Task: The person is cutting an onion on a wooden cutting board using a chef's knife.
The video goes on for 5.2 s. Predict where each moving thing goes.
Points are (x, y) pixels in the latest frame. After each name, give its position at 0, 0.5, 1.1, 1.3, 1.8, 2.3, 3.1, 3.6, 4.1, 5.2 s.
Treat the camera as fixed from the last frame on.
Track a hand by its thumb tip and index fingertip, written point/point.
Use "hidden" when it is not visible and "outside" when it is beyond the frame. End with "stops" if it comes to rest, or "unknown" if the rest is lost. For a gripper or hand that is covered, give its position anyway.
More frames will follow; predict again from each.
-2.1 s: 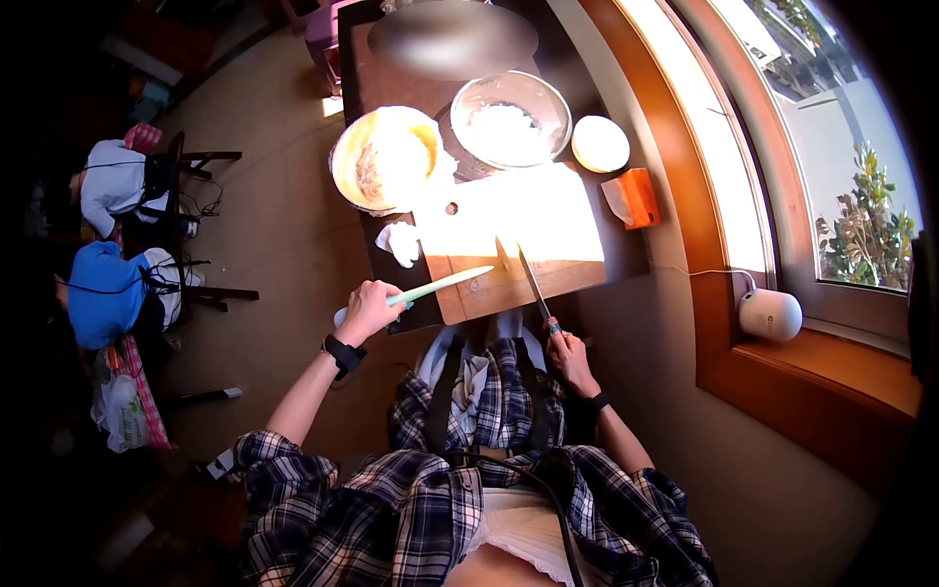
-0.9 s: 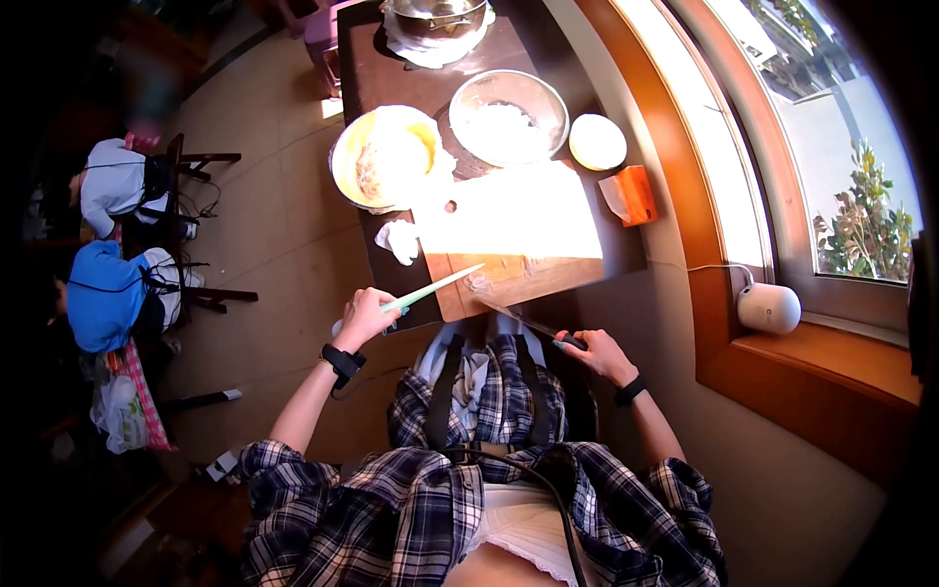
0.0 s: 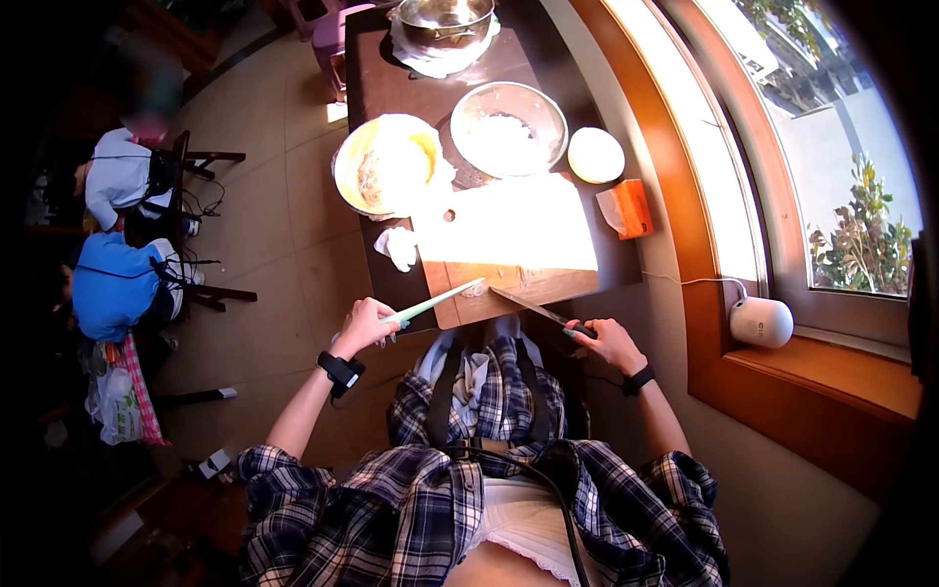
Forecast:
mint green spatula: (425, 305) (427, 300) (431, 306) (428, 307) (433, 314) (430, 313) (431, 314) (430, 307) (417, 270) (288, 371)
chef's knife: (540, 311) (531, 297) (515, 290) (521, 291) (519, 291) (515, 293) (517, 292) (519, 292) (538, 286) (535, 279)
left hand: (396, 322)/(397, 320) (399, 317)/(399, 313) (403, 321)/(403, 315) (404, 326)/(403, 320) (411, 332)/(408, 327) (410, 331)/(406, 327) (411, 332)/(408, 328) (408, 324)/(406, 320) (421, 273)/(423, 262) (397, 500)/(373, 520)
right hand: (572, 332)/(586, 337) (554, 325)/(557, 347) (529, 318)/(530, 341) (539, 319)/(540, 345) (538, 319)/(539, 341) (536, 318)/(537, 344) (537, 320)/(537, 345) (537, 323)/(536, 346) (552, 322)/(543, 333) (552, 309)/(544, 323)

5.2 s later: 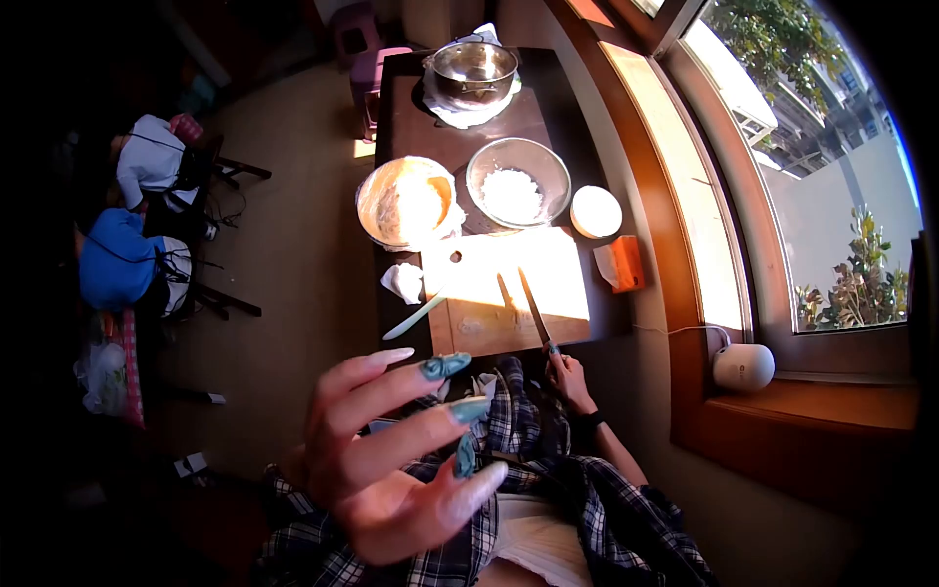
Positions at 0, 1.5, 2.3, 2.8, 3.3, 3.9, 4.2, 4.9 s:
mint green spatula: (418, 314) (437, 330) (450, 327) (452, 327) (448, 327) (436, 325) (443, 326) (448, 321)
chef's knife: (538, 320) (522, 325) (507, 328) (506, 321) (531, 320) (496, 328) stops
left hand: (473, 425)/(474, 418) (419, 353)/(413, 347) (425, 356)/(421, 349) (428, 355)/(424, 350) (426, 357)/(419, 354) (418, 358)/(408, 358) (423, 357)/(414, 356) (427, 353)/(417, 352)
right hand: (552, 347)/(543, 359) (538, 360)/(536, 379) (518, 345)/(516, 362) (513, 346)/(514, 359) (531, 337)/(528, 360) (505, 347)/(503, 353) (503, 345)/(502, 364) (502, 344)/(500, 364)

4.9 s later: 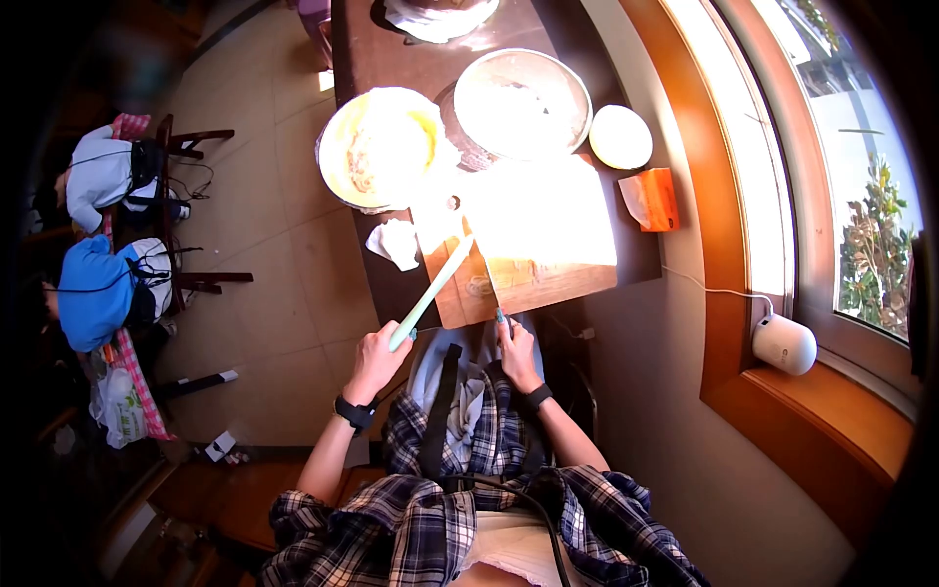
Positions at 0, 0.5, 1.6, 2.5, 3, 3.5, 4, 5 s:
chef's knife: (491, 285) (497, 277) (491, 282) (521, 271) (484, 285) (488, 285) (487, 278) (527, 269)
right hand: (500, 311)/(501, 332) (509, 305)/(508, 327) (504, 306)/(509, 316) (529, 294)/(529, 318) (495, 311)/(495, 329) (496, 310)/(497, 321) (497, 308)/(499, 330) (532, 296)/(529, 320)

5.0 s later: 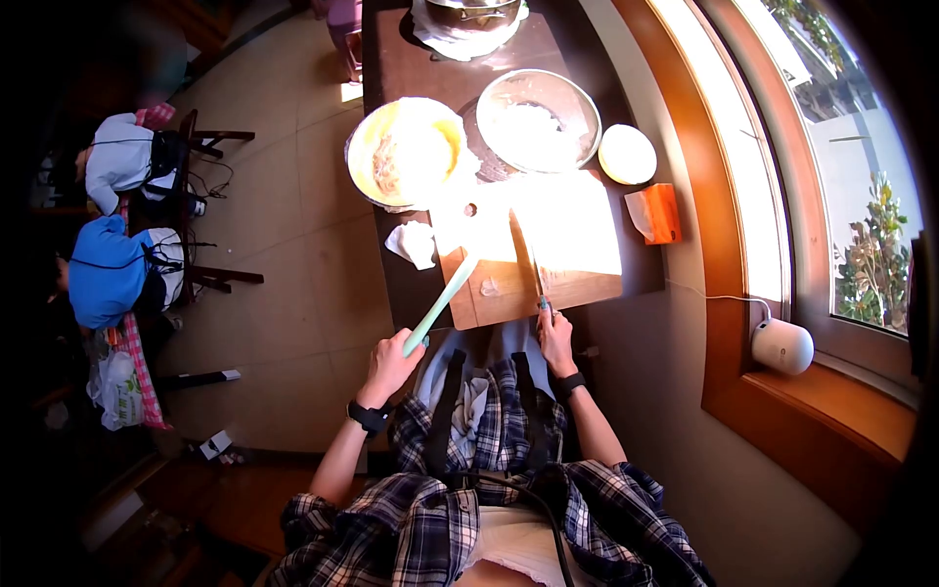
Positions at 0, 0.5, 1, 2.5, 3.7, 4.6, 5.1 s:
chef's knife: (537, 276) (494, 288) (494, 287) (497, 286) (488, 284) (491, 278) (492, 278)
right hand: (541, 301)/(538, 325) (503, 310)/(502, 332) (499, 309)/(500, 327) (504, 309)/(504, 329) (493, 311)/(496, 329) stops

